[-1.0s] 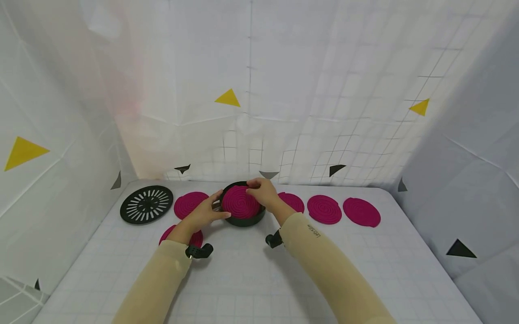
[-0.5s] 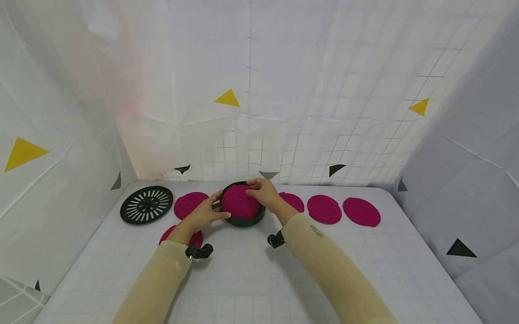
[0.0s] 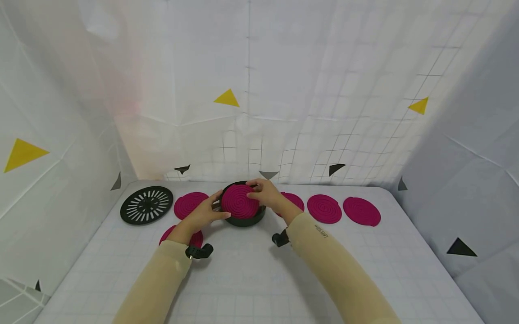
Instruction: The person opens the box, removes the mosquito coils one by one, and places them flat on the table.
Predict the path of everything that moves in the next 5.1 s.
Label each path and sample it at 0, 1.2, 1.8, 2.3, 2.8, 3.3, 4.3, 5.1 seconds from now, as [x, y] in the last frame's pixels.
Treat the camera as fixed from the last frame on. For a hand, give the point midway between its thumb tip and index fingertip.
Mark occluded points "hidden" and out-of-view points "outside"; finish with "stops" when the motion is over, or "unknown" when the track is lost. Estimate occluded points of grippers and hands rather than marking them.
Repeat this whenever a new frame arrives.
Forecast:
magenta mosquito coil: [240, 202] [243, 196] [250, 194] [261, 198] [273, 207] [281, 219] [290, 236] [293, 239]
right hand: [251, 190] [257, 185] [266, 184] [278, 188] [289, 197] [297, 209] [305, 223] [310, 228]

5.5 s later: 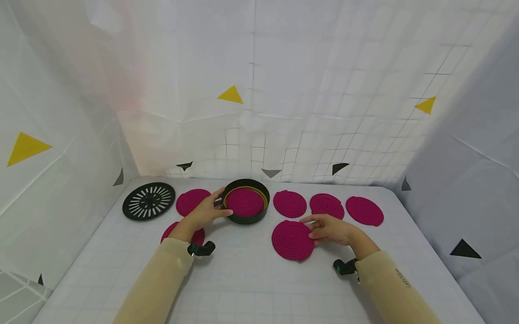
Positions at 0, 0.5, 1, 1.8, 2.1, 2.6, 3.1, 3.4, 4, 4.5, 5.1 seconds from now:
right hand: [310, 230] [307, 229] [308, 228] [311, 225] [309, 222] [304, 217] [295, 210] [287, 204] [270, 198] [263, 193] [258, 190]

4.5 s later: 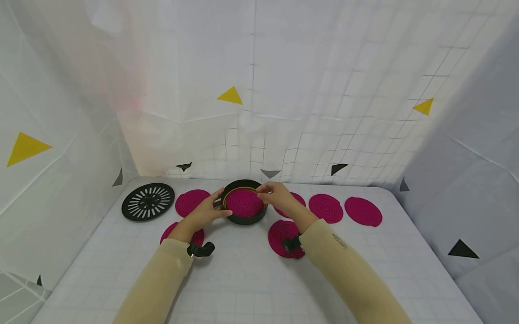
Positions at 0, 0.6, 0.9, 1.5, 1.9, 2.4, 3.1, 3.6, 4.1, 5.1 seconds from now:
magenta mosquito coil: [244, 203] [244, 203] [244, 203] [243, 203] [242, 202] [242, 201] [243, 201] [244, 200] [245, 200] [257, 192]
right hand: [263, 194] [257, 191] [253, 192] [249, 194] [250, 193] [253, 191] [254, 189] [254, 190] [255, 191] [271, 181]

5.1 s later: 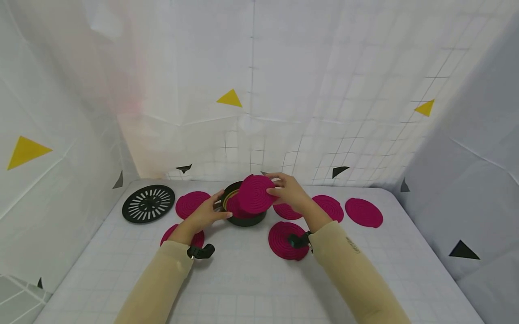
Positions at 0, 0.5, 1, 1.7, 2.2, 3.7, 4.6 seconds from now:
magenta mosquito coil: [257, 194] [271, 198] [287, 206] [312, 220] [327, 230] [336, 245] [335, 247]
right hand: [271, 184] [286, 188] [303, 196] [331, 210] [344, 219] [351, 235] [352, 239]

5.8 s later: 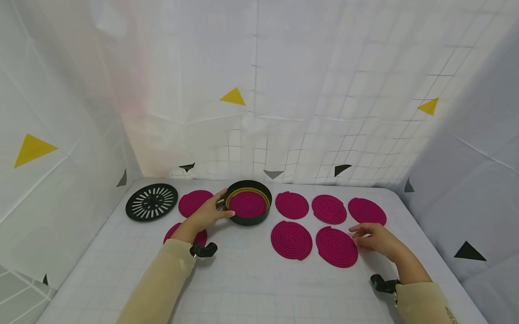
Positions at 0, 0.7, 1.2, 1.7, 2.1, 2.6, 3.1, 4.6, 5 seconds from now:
right hand: [357, 238] [353, 228] [344, 222] [329, 215] [317, 210] [300, 205] [283, 200] [256, 194] [253, 195]

